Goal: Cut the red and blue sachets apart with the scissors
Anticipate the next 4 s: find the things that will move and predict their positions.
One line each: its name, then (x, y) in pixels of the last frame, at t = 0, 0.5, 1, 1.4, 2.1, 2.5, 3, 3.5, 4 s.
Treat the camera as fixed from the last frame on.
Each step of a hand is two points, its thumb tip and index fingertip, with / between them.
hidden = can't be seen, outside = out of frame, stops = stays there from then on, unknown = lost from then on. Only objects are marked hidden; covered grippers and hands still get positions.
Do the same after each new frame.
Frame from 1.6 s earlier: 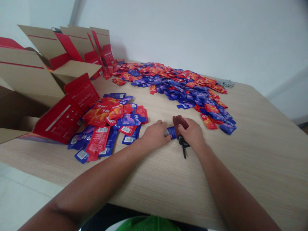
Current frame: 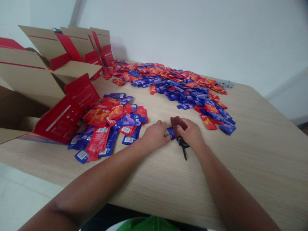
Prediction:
brown leather key case with keys: (179, 129) (182, 127) (182, 126) (182, 126) (181, 126) (181, 126) (181, 126) (184, 124) (184, 125)
blue sachet: (169, 133) (171, 133) (169, 132) (140, 110) (108, 115) stops
blue sachet: hidden hidden hidden hidden hidden hidden (170, 97) (170, 108) (174, 139)
left hand: (170, 136)/(166, 131) (170, 138)/(166, 130) (163, 135)/(163, 128) (135, 112)/(132, 107) (163, 119)/(163, 110) (168, 97)/(162, 93) (168, 95)/(164, 91) (169, 109)/(169, 105) (173, 145)/(174, 137)
right hand: (179, 127)/(177, 122) (183, 124)/(182, 121) (183, 124)/(182, 120) (183, 124)/(182, 121) (182, 124)/(181, 120) (182, 123)/(181, 120) (183, 123)/(181, 120) (185, 121)/(184, 119) (185, 122)/(184, 119)

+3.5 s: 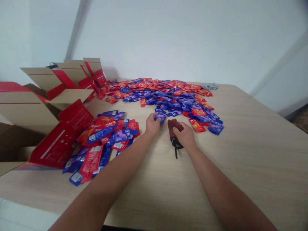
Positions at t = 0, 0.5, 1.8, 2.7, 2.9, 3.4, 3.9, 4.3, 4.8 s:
brown leather key case with keys: (174, 131) (174, 132) (169, 138) (167, 142) (170, 138) (167, 140) (168, 140) (173, 134) (173, 133)
blue sachet: (160, 117) (166, 148) (165, 149) (165, 153) (165, 150) (164, 152) (165, 152) (167, 149) (167, 150)
left hand: (159, 119)/(159, 115) (165, 154)/(165, 146) (168, 160)/(165, 153) (169, 162)/(165, 155) (169, 163)/(165, 154) (169, 163)/(165, 155) (169, 163)/(166, 154) (167, 158)/(169, 151) (162, 160)/(174, 153)
right hand: (175, 128)/(174, 126) (174, 129)/(174, 126) (169, 136)/(165, 131) (167, 142)/(161, 136) (169, 136)/(165, 132) (167, 139)/(162, 133) (168, 139)/(163, 133) (173, 132)/(170, 129) (173, 131)/(172, 128)

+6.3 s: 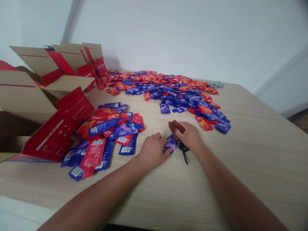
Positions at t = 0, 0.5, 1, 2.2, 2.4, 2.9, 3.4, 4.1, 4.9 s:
brown leather key case with keys: (177, 133) (172, 140) (172, 139) (175, 135) (173, 139) (174, 136) (176, 133) (178, 131) (182, 129)
blue sachet: (170, 144) (167, 147) (167, 148) (168, 146) (167, 146) (167, 146) (168, 145) (168, 146) (166, 138)
right hand: (177, 130)/(175, 128) (171, 138)/(165, 132) (172, 138)/(166, 132) (173, 134)/(170, 129) (172, 138)/(168, 132) (173, 135)/(170, 131) (176, 132)/(174, 130) (178, 130)/(177, 128) (182, 126)/(182, 124)

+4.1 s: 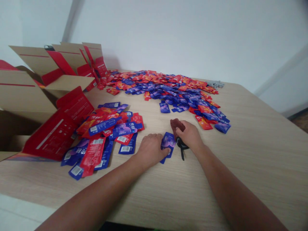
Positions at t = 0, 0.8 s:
blue sachet: (167, 145) (165, 138)
right hand: (178, 129)/(177, 127) (182, 125)/(182, 123)

